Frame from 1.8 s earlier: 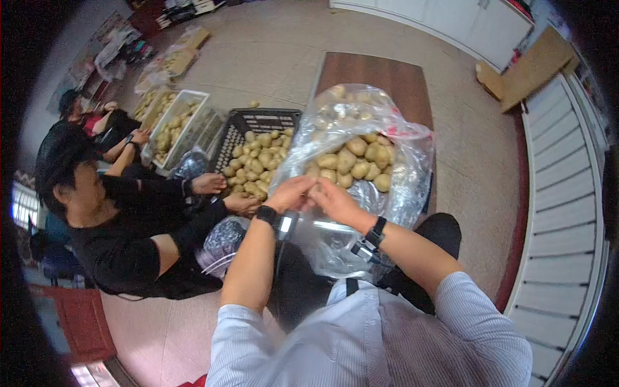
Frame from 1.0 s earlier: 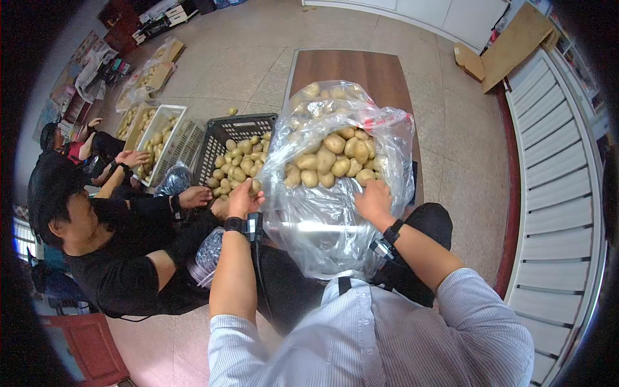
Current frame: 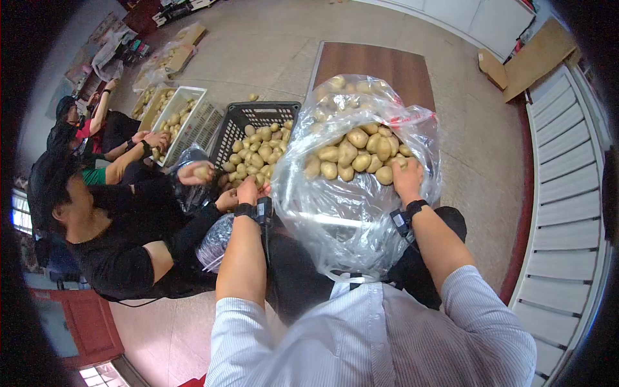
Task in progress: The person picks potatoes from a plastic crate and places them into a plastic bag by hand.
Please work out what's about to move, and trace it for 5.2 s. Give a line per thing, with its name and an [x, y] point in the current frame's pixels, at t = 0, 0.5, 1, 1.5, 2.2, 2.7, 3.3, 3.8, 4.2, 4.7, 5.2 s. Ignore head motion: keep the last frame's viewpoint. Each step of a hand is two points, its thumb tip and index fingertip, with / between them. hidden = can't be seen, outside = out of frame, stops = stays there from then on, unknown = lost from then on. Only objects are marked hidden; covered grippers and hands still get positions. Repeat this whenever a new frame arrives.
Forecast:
yellow potato: [398, 164] [392, 175] [373, 190] [369, 184] [321, 191] [299, 178] [258, 180] [258, 184] hidden hidden hidden
yellow potato: [385, 175] [385, 175] [385, 175] [385, 175] [385, 175] [366, 186] [348, 196] [350, 202] [352, 206] [348, 199] [325, 191]
left hand: [252, 176]/[257, 177] [252, 177]/[258, 180] [256, 187]/[254, 191] [259, 168]/[262, 169] [319, 174]/[326, 182] [296, 163]/[303, 167] [248, 173]/[255, 171] [252, 193]/[251, 190] [255, 195]/[252, 194] [277, 165]/[281, 167] [322, 175]/[327, 180]
right hand: [393, 164]/[410, 157] [386, 178]/[400, 170] [369, 198]/[379, 182] [366, 192]/[375, 175] [325, 187]/[323, 187] [348, 195]/[348, 183] [359, 203]/[351, 188] [359, 209]/[353, 194] [358, 213]/[354, 193] [351, 194]/[346, 191] [321, 194]/[319, 187]

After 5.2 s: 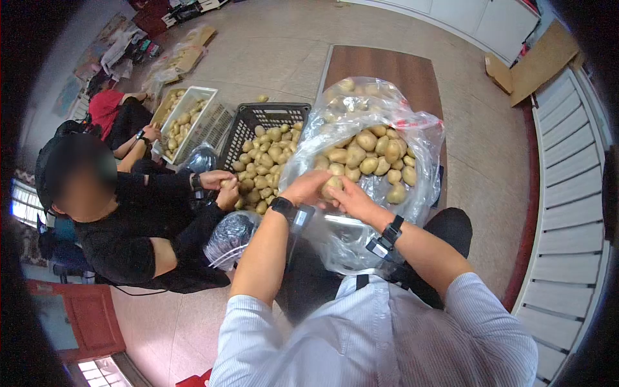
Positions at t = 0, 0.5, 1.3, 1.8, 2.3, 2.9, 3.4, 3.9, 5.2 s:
yellow potato: [333, 187] [315, 178] [267, 173] hidden hidden hidden hidden hidden hidden
yellow potato: [396, 193] [396, 193] [370, 203] [370, 204] [365, 205] [332, 197] [305, 189] [292, 182] hidden
left hand: [330, 172]/[335, 177] [312, 162]/[318, 172] [252, 169]/[261, 167] [264, 175]/[265, 177] [273, 190]/[267, 184] [298, 162]/[301, 163] [340, 177]/[339, 171] [318, 163]/[321, 166] [269, 193]/[258, 181]
right hand: [329, 191]/[327, 184] [357, 197]/[359, 189] [384, 205]/[385, 190] [382, 207]/[381, 193] [376, 205]/[377, 188] [350, 189]/[353, 175] [340, 165]/[332, 185] [351, 174]/[350, 188] [390, 186]/[394, 173]

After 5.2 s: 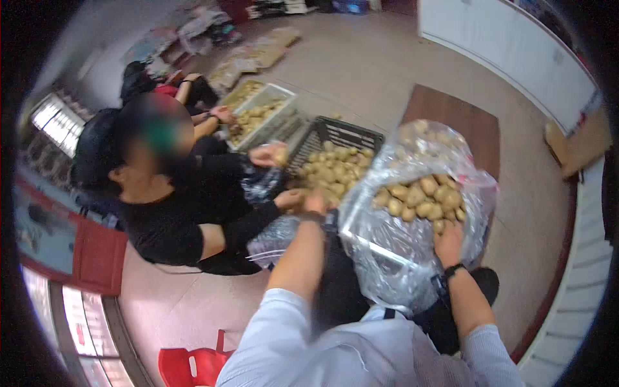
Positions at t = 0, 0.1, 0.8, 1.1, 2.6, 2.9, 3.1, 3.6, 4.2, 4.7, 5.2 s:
yellow potato: [438, 226] [436, 227] [418, 233] [414, 240] [383, 214] [365, 196] [349, 190] hidden hidden hidden hidden
yellow potato: [449, 233] [449, 233] [449, 233] [449, 233] [449, 233] [446, 231] [444, 230] [439, 228] [429, 240] [422, 230] [393, 219]
left hand: [326, 206]/[318, 192] [323, 195]/[317, 196] [322, 202]/[315, 195] [326, 199]/[321, 196] [389, 207]/[388, 212] [365, 187]/[366, 188] [355, 188]/[354, 180] [322, 187]/[327, 188] [323, 201]/[318, 199] [349, 184]/[350, 185] [373, 195]/[377, 201]
right hand: [439, 232]/[445, 221] [437, 235]/[445, 223] [421, 241]/[420, 229] [420, 245]/[415, 236] [392, 222]/[395, 226] [427, 235]/[432, 225] [435, 239]/[440, 226] [436, 243]/[437, 230] [429, 244]/[431, 231] [423, 230]/[423, 218] [390, 216]/[387, 219]

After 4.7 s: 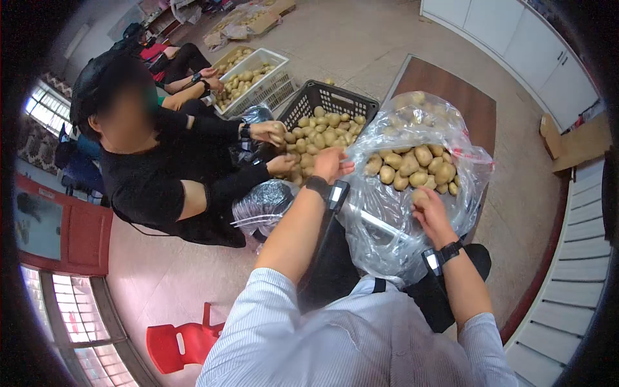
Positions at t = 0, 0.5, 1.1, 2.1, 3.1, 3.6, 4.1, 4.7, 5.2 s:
clear plastic bag of potatoes: [415, 183] [415, 183] [415, 183] [413, 183] [411, 183] [411, 182] [413, 182] [424, 168] [423, 166]
yellow potato: [420, 196] [380, 183] [349, 159] hidden hidden hidden hidden hidden hidden
left hand: [341, 147]/[342, 148] [367, 159]/[370, 167] [348, 150]/[353, 153] [319, 162]/[313, 160] [324, 152]/[325, 154] [326, 152]/[325, 154] [329, 146]/[326, 148] [356, 126]/[359, 130] [374, 133]/[374, 138]
right hand: [418, 199]/[417, 187] [385, 181]/[381, 185] [395, 211]/[401, 211] [399, 234]/[410, 236] [404, 218]/[410, 223] [397, 224]/[404, 229] [397, 229]/[404, 233] [441, 173]/[454, 159] [440, 174]/[450, 162]

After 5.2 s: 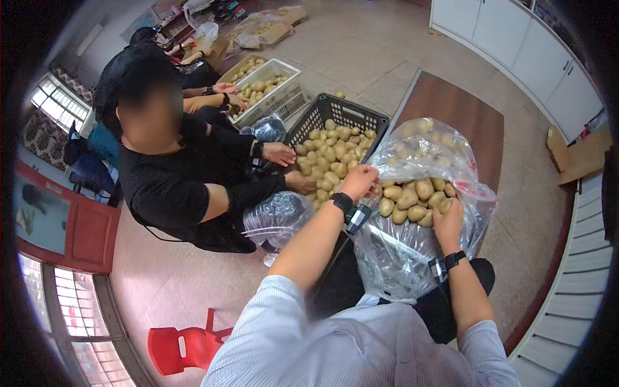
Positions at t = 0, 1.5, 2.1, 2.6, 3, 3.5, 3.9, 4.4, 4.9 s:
large yellow potato: [445, 205] [346, 162] hidden hidden hidden hidden hidden hidden hidden
yellow potato: hidden [416, 212] [414, 214] [412, 220] [411, 226] [412, 228] [390, 207] [375, 193] [352, 167]
left hand: [377, 171]/[377, 174] [342, 156]/[346, 157] [324, 172]/[320, 170] [328, 166]/[330, 165] [364, 166]/[365, 168] [374, 176]/[374, 179] [389, 185]/[387, 192] [379, 179]/[380, 184] [346, 159]/[348, 157]
right hand: [439, 211]/[450, 200] [416, 222]/[422, 209] [414, 223]/[420, 209] [416, 227]/[417, 217] [416, 233]/[415, 222] [408, 231]/[413, 221] [399, 201]/[391, 208] [396, 217]/[398, 212] [404, 216]/[405, 195]

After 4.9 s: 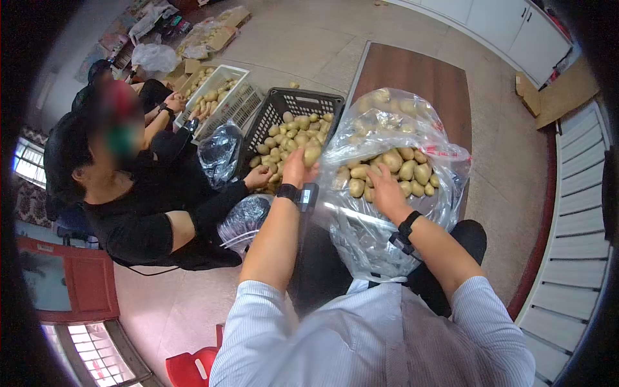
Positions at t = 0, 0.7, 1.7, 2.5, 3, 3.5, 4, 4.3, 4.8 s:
large oblong potato: [374, 171] [378, 175] [382, 182] [361, 176] [322, 156] [292, 162] hidden hidden hidden
yellow potato: [369, 193] [369, 193] [369, 193] [364, 197] [361, 199] [364, 197] [369, 208] [371, 215] [377, 211]
left hand: [303, 147]/[306, 146] [283, 158]/[287, 155] [326, 152]/[325, 150] [368, 182]/[369, 175] [323, 149]/[323, 148] [286, 154]/[290, 155] [282, 158]/[289, 161] [298, 173]/[287, 170] [288, 162]/[292, 164]
right hand: [375, 192]/[371, 171] [381, 189]/[377, 180] [384, 187]/[385, 173] [374, 176]/[370, 175] [370, 197]/[369, 184] [371, 200]/[369, 191] [376, 213]/[372, 202] [384, 218]/[375, 208] [385, 214]/[379, 202]

